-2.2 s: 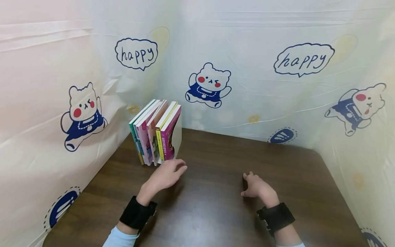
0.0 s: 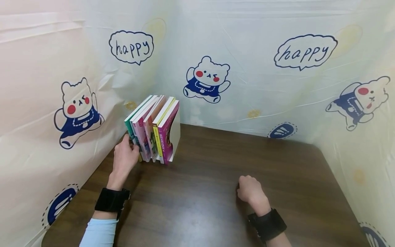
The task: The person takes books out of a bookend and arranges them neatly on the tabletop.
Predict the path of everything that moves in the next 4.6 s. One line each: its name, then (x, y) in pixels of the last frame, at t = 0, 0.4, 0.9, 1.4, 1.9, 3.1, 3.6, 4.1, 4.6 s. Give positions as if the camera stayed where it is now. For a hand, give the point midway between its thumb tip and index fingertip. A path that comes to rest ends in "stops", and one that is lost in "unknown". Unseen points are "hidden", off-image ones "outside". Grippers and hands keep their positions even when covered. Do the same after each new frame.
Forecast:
green and yellow illustrated book: (136, 128) (134, 128) (135, 129) (132, 132) (133, 132) (132, 135) (126, 136) (119, 139) (109, 142)
left hand: (128, 140) (126, 142) (128, 138) (126, 142) (127, 137) (126, 138) (118, 139) (108, 139) (96, 144)
right hand: (235, 190) (234, 190) (234, 190) (234, 190) (234, 189) (228, 185) (220, 179) stops

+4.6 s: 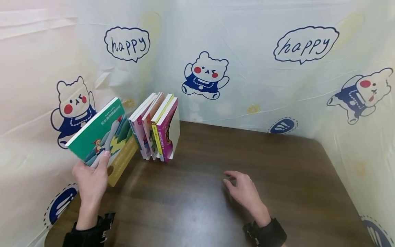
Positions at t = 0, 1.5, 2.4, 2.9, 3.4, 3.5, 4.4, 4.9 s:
green and yellow illustrated book: (106, 142) (160, 150) (193, 157) (200, 157) (205, 156) (206, 156) (210, 155) (216, 154)
left hand: (94, 144) (147, 150) (177, 150) (185, 148) (189, 145) stops
right hand: (218, 178) (214, 168) (211, 160) (212, 158) (215, 158) (216, 158) (219, 157) (225, 155)

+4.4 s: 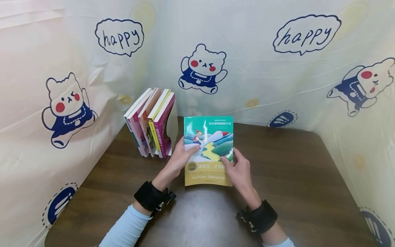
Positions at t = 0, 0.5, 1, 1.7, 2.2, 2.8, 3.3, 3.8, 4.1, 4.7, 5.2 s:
green and yellow illustrated book: (209, 151) (215, 150) (216, 149) (220, 149) (220, 150) (221, 152) stops
left hand: (191, 140) (189, 142) (188, 141) (195, 144) (198, 149) (198, 152) (203, 156) stops
right hand: (218, 153) (223, 151) (226, 149) (233, 152) (231, 152) (232, 156) stops

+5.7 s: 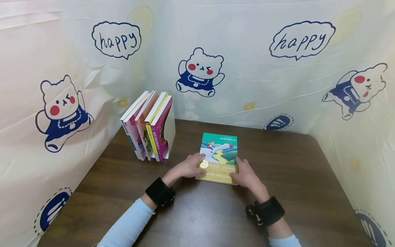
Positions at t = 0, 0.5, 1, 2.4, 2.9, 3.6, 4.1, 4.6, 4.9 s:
white and teal JINGDIAN book: (133, 126) (133, 126) (133, 126) (133, 126) (133, 126) (131, 128) (128, 129) (127, 132) (126, 132)
left hand: (200, 164) (185, 160) (164, 154) (125, 134) (126, 134) (123, 136) stops

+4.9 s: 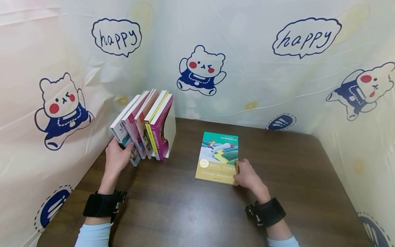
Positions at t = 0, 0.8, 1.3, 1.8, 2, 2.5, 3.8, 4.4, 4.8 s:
white and teal JINGDIAN book: (126, 130) (123, 135) (123, 135) (123, 135) (122, 135) (120, 137) (112, 143) (109, 147) (104, 151)
left hand: (121, 137) (116, 140) (118, 135) (117, 134) (115, 134) (113, 136) (99, 141) (95, 145) (91, 150)

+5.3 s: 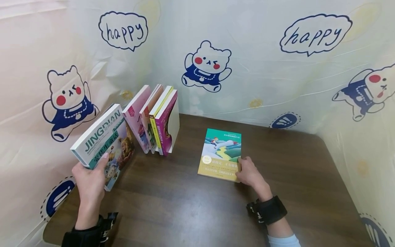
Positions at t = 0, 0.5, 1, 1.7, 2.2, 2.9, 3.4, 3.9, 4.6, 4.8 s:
white and teal JINGDIAN book: (107, 147) (108, 148) (116, 149) (126, 151) (134, 153) (149, 149) (161, 146) (169, 144) (176, 143) (179, 144)
left hand: (93, 146) (94, 148) (103, 149) (113, 150) (120, 151) (136, 149) (149, 144) (157, 140) (164, 139) (166, 140)

